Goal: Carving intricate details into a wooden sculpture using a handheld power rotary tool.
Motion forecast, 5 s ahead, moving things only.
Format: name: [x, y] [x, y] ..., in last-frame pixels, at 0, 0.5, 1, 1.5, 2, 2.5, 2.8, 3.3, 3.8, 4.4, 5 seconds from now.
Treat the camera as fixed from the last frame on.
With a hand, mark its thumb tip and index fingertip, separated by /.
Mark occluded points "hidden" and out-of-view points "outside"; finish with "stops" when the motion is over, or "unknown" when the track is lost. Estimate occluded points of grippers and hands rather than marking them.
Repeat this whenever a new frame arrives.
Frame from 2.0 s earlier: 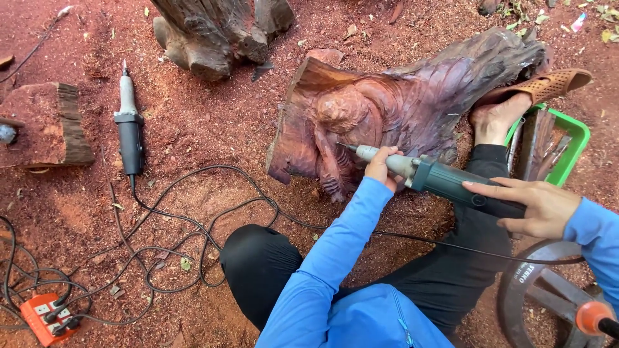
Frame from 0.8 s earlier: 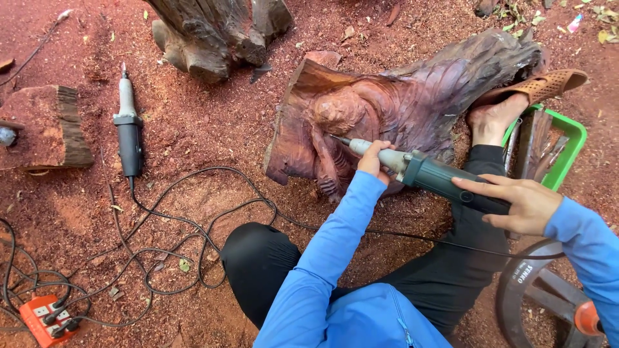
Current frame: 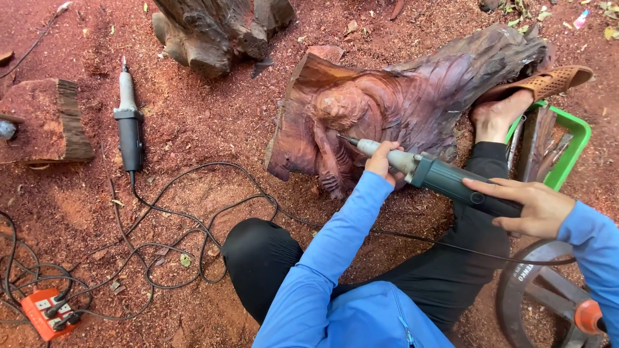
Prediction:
green and silver rotary tool: [433, 174] [424, 170] [431, 172] [424, 171] [425, 173] [424, 176] [428, 176] [423, 177] [433, 232] [422, 299] outside
carved wooden sculpture: [392, 108] [392, 108] [392, 108] [392, 108] [392, 108] [392, 108] [392, 108] [392, 108] [392, 108] [392, 108] [371, 110]
left hand: [392, 143]/[397, 147] [385, 141]/[389, 140] [390, 142]/[396, 144] [385, 140]/[391, 142] [388, 143]/[393, 142] [389, 144]/[394, 144] [390, 146]/[395, 147] [386, 146]/[390, 144] [424, 181]/[428, 178] [426, 218]/[426, 211] [330, 183]/[287, 173]
right hand: [506, 226]/[469, 183] [493, 220]/[460, 183] [499, 225]/[465, 182] [492, 222]/[459, 182] [492, 228]/[460, 187] [497, 231]/[465, 190] [495, 231]/[462, 189] [486, 230]/[456, 189] [456, 307]/[454, 236] [427, 339]/[400, 296] outside/[400, 337]

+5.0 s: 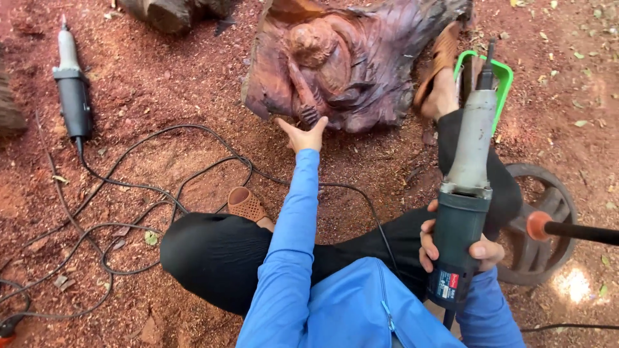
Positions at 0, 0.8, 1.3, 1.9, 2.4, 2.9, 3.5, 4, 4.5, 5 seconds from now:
green and silver rotary tool: [464, 203] [481, 185] [530, 169] [402, 174] [379, 187] [384, 182] [411, 177] [404, 179] [397, 189] [404, 178]
carved wooden sculpture: [350, 56] [344, 61] [323, 78] [345, 58] stops
green plastic tool basket: [486, 82] [486, 82] [486, 82] [486, 82] [486, 82] [516, 70] [556, 115] [519, 135] stops
left hand: [324, 119]/[277, 118] [308, 118]/[266, 105] [264, 120]/[243, 99] [385, 116]/[400, 110] [356, 130]/[371, 119] [358, 131]/[370, 120] [399, 129]/[408, 118] [398, 127]/[405, 117] [398, 133]/[404, 124] [382, 117]/[388, 109]
right hand: [480, 254]/[430, 205] [495, 234]/[448, 183] [545, 216]/[492, 171] [412, 212]/[387, 193] [582, 154]/[587, 143] [483, 109]/[477, 118] [451, 93]/[447, 93] [432, 91]/[428, 94] [438, 95]/[447, 99] [503, 192]/[498, 159]

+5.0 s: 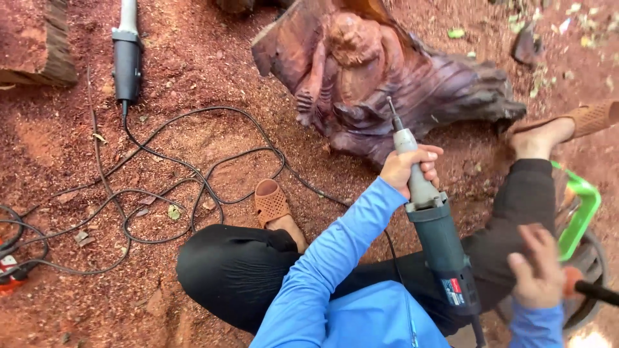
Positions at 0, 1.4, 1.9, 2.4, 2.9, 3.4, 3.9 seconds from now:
green and silver rotary tool: [433, 222] [430, 152] [434, 153] [440, 149] [442, 149] [443, 146] [446, 144]
left hand: [431, 157]/[439, 151] [395, 103]/[397, 98] [398, 106]/[401, 101] [397, 110]/[402, 102] [400, 106]/[404, 101] [398, 108]/[404, 101] [396, 110]/[400, 101]
right hand: [519, 265]/[523, 232] [470, 212]/[464, 159] [472, 210]/[464, 159] [489, 206]/[474, 157] [487, 205]/[476, 154] [497, 199]/[478, 151] [504, 194]/[479, 144]

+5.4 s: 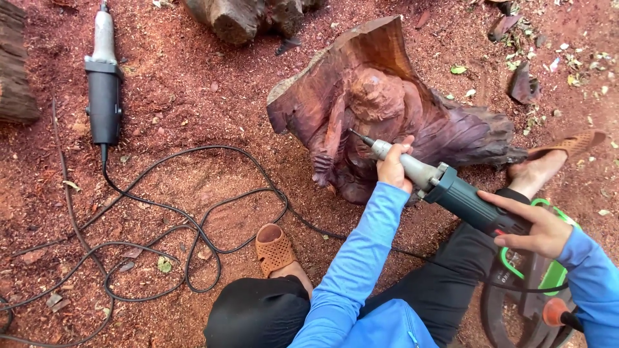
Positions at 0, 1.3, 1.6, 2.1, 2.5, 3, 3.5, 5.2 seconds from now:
green and silver rotary tool: [449, 190] [449, 192] [449, 191] [446, 193] [445, 193] [445, 191] [440, 187] [415, 249]
left hand: [402, 148]/[405, 140] [404, 147]/[407, 140] [402, 149]/[405, 141] [404, 147]/[406, 142] [403, 147]/[406, 140] [401, 148]/[403, 142] [400, 141]/[401, 137] [404, 186]/[413, 178]
right hand: [503, 246]/[481, 194] [495, 249]/[478, 196] [501, 246]/[478, 194] [490, 250]/[476, 199] [488, 249]/[474, 200] [491, 246]/[474, 196] [481, 245]/[469, 195] unknown

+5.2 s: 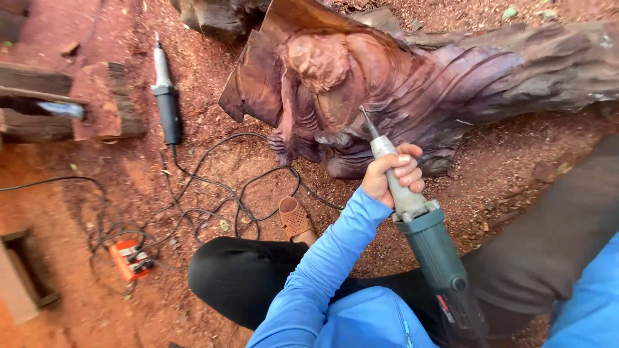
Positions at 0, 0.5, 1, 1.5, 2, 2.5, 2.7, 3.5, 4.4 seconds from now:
green and silver rotary tool: [424, 232] [423, 250] [389, 226] [378, 198] [375, 196] [376, 199] [365, 199] [362, 203] [360, 203]
left hand: [404, 161]/[418, 149] [405, 185]/[416, 176] [363, 164]/[364, 166] [346, 140]/[344, 144] [347, 144]/[347, 146] [356, 143]/[363, 139] [351, 144]/[361, 142] [348, 146]/[352, 143] [343, 149]/[343, 149]

